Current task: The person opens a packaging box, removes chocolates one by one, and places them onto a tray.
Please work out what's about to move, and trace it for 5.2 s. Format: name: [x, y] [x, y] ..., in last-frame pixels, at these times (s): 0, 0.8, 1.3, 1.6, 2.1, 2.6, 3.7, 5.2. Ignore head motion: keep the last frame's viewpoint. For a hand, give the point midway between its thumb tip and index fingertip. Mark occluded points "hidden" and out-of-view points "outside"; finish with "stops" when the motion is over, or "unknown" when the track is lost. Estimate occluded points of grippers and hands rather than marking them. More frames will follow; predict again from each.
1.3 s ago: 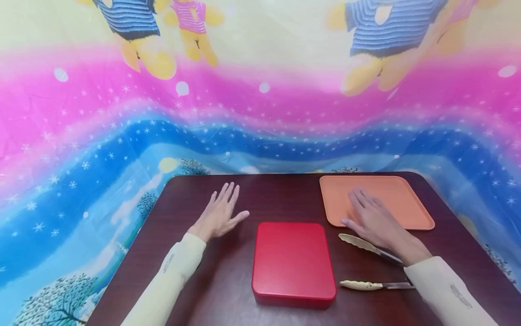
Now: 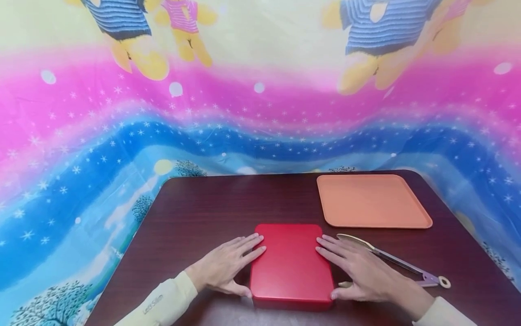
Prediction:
red square box lid: [291, 262] [291, 262] [292, 262] [291, 259] [291, 250] [292, 245] [291, 229] [284, 191]
left hand: [262, 273] [260, 274] [260, 272] [261, 269] [261, 257] [261, 248] [260, 226] [260, 178]
right hand: [326, 274] [329, 279] [328, 278] [328, 275] [329, 262] [330, 250] [327, 226] [317, 182]

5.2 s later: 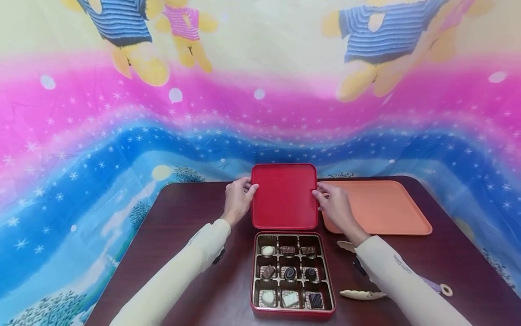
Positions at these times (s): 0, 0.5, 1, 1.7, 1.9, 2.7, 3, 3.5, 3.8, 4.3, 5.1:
red square box lid: [284, 197] [283, 199] [285, 205] [286, 209] stops
metal tongs with cream tips: [376, 292] [376, 292] [376, 292] [376, 292] [376, 292] [376, 292] [376, 292] [376, 292] [376, 292] [376, 292] [388, 276]
left hand: [259, 183] [260, 184] [261, 193] [262, 201] [262, 205] [260, 197] [259, 218] [256, 240] [255, 255] [256, 259] [257, 259]
right hand: [317, 188] [312, 194] [314, 204] [316, 207] [317, 207] [322, 200] [347, 202] [372, 233] [383, 257] [395, 280] [395, 282]

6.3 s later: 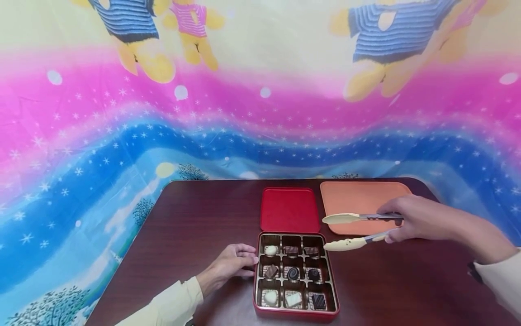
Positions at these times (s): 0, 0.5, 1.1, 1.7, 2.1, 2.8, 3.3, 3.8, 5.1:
metal tongs with cream tips: [374, 226] [358, 228] [343, 229] [335, 228] [330, 230] [326, 232] [334, 222] [345, 187] [361, 184]
brown rectangular chocolate: [311, 251] [311, 251] [311, 251] [311, 251] [311, 251] [309, 250] [313, 240] [321, 198] [341, 193]
right hand: [382, 229] [365, 230] [356, 235] [353, 227] [348, 225] [341, 222] [352, 219] [363, 189] [374, 186]

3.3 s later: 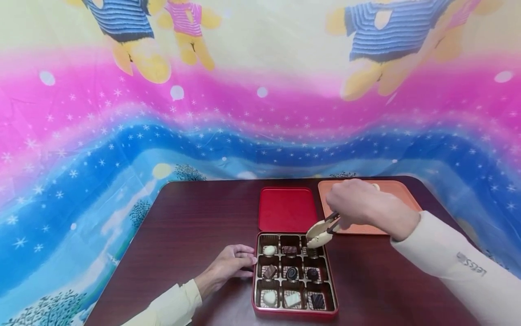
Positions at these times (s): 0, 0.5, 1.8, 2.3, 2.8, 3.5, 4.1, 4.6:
metal tongs with cream tips: [332, 224] [343, 187] [360, 183] [360, 177] [341, 180] [317, 220] [307, 231] [300, 235]
brown rectangular chocolate: [311, 240] [318, 198] [339, 193] stops
right hand: [350, 218] [361, 189] [371, 185] [371, 182] [351, 186] [333, 222] [326, 224] [313, 220]

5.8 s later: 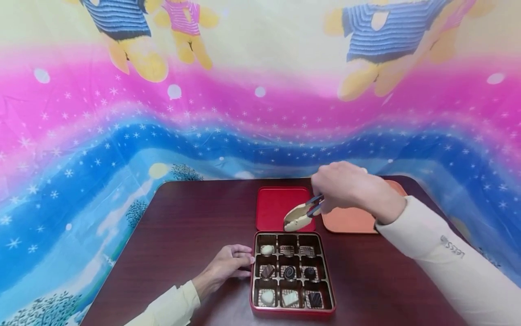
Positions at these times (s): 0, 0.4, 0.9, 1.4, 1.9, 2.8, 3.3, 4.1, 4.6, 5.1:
metal tongs with cream tips: [313, 206] [340, 181] [370, 173] [378, 180] [378, 183] [329, 181] [300, 208] [283, 228] [274, 234] [270, 237]
brown rectangular chocolate: [288, 224] [313, 191] [347, 180] [358, 188] stops
right hand: [331, 208] [356, 184] [386, 173] [392, 180] [391, 184] [342, 186] [316, 210] [299, 218] [286, 220] [280, 223]

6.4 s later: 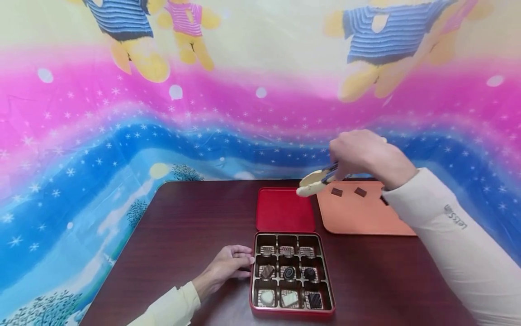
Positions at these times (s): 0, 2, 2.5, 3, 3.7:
metal tongs with cream tips: [327, 175] [405, 184] [367, 169] [329, 189] [295, 229]
round white chocolate: [301, 190] [387, 191] stops
right hand: [345, 176] [421, 186] [382, 172] [344, 194] [314, 225]

